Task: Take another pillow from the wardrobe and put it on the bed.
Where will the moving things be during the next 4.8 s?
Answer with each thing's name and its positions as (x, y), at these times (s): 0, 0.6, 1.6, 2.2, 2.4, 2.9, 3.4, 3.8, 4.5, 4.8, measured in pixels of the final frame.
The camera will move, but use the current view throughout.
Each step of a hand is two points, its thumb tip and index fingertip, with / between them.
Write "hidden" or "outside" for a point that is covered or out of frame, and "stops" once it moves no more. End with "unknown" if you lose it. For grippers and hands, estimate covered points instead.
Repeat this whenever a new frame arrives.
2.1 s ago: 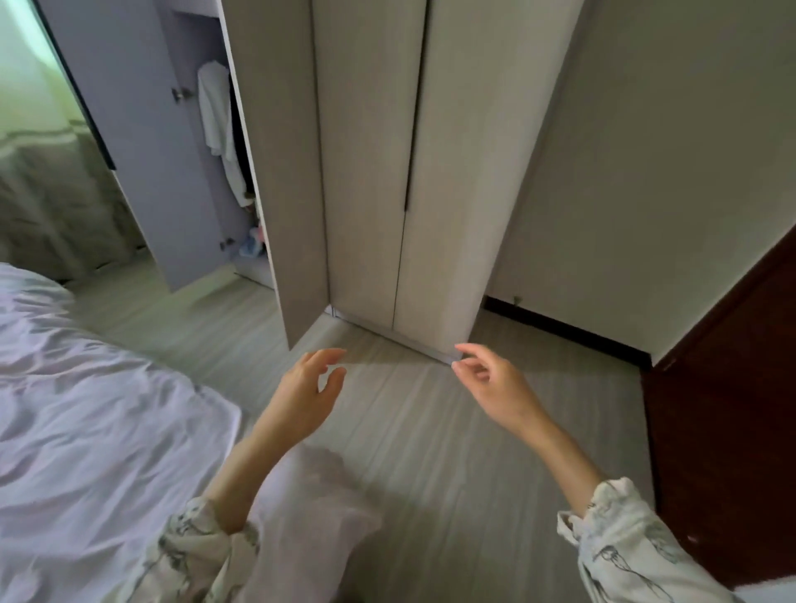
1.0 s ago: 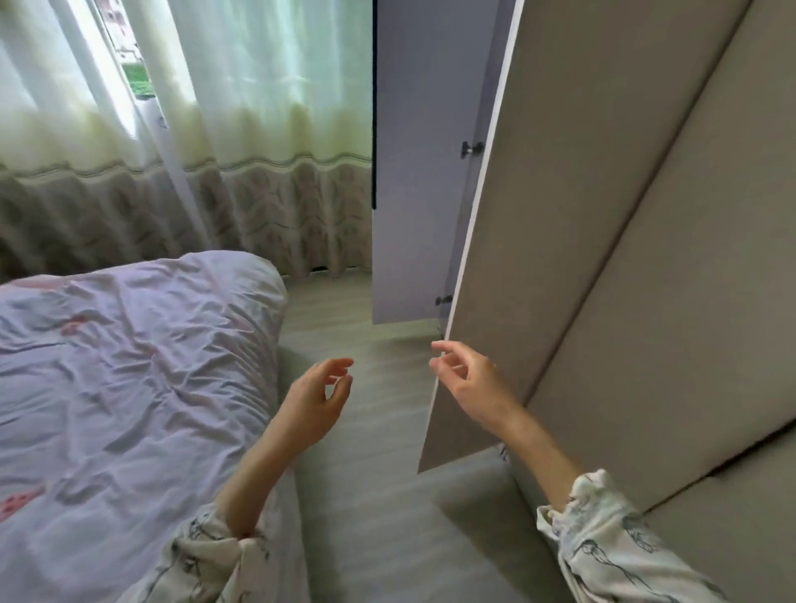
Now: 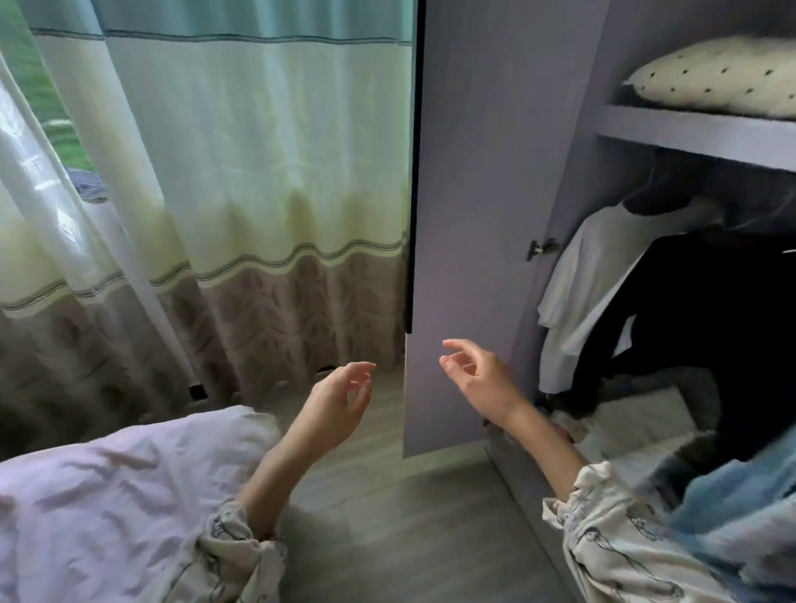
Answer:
cream polka-dot pillow: (736, 77) (736, 77) outside (772, 48) (750, 56) (751, 65) (741, 80) (742, 81) (748, 110) (746, 112)
left hand: (367, 383)/(374, 368) (532, 207)/(542, 199) (787, 98)/outside (729, 108)/(779, 55) (699, 141)/(740, 91) (742, 112)/(780, 77) (704, 152)/(732, 128) (740, 87)/(772, 52) (769, 74)/(789, 8) (760, 75)/(768, 22)
right hand: (440, 353)/(439, 339) (611, 187)/(612, 178) outside outside outside (785, 162)/outside outside (786, 94)/outside outside outside

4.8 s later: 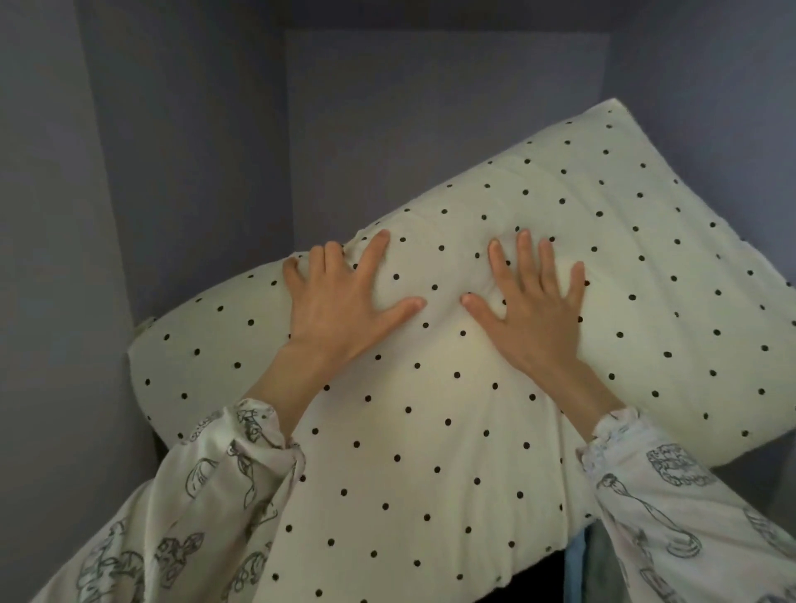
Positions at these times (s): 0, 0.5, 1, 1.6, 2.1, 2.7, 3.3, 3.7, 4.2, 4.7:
cream polka-dot pillow: (460, 358) (489, 382) (495, 353) (499, 362) (490, 378) (474, 410) outside outside hidden hidden
left hand: (418, 297)/(375, 233) (395, 370)/(335, 310) (417, 347)/(388, 283) (419, 350)/(381, 279) (419, 337)/(362, 258) (389, 376)/(323, 293) outside/(196, 516) unknown
right hand: (467, 294)/(496, 239) (433, 317)/(420, 256) (513, 347)/(514, 305) (563, 389)/(671, 362) (611, 400)/(688, 370) (587, 390)/(675, 343) (599, 594)/(666, 481) outside unknown

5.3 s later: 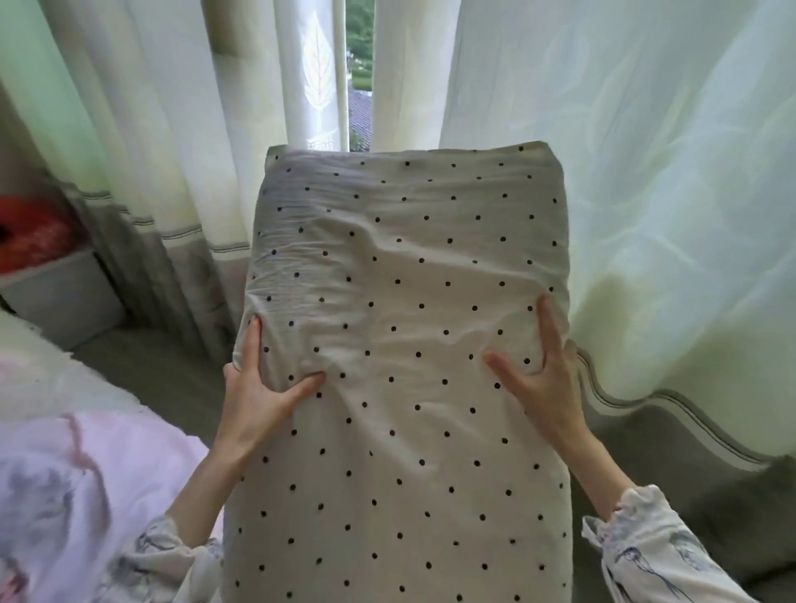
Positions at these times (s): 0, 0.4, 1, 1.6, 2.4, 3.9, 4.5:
cream polka-dot pillow: (404, 379) (327, 305) (221, 242) (115, 193) outside outside outside
left hand: (327, 375)/(251, 306) (257, 327)/(165, 289) (170, 267)/(71, 258) (71, 212)/outside outside outside outside
right hand: (485, 356)/(543, 289) (383, 274)/(406, 220) (256, 209)/(257, 169) (133, 159)/(127, 128) outside outside outside

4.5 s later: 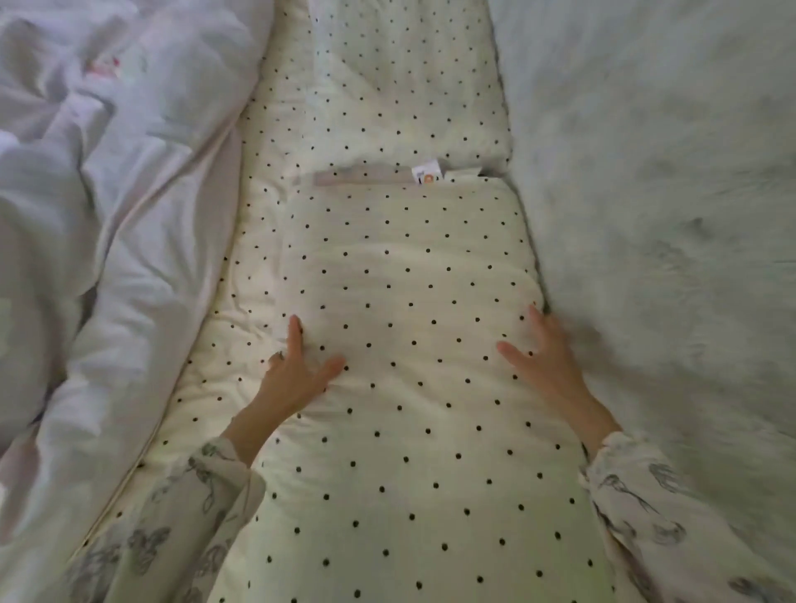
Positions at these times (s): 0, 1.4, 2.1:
cream polka-dot pillow: (417, 373) (417, 354) (409, 397)
left hand: (350, 352)/(290, 311) (341, 322)/(288, 296) (297, 452)/(243, 423)
right hand: (496, 341)/(529, 306) (494, 329)/(530, 300) (522, 454)/(570, 419)

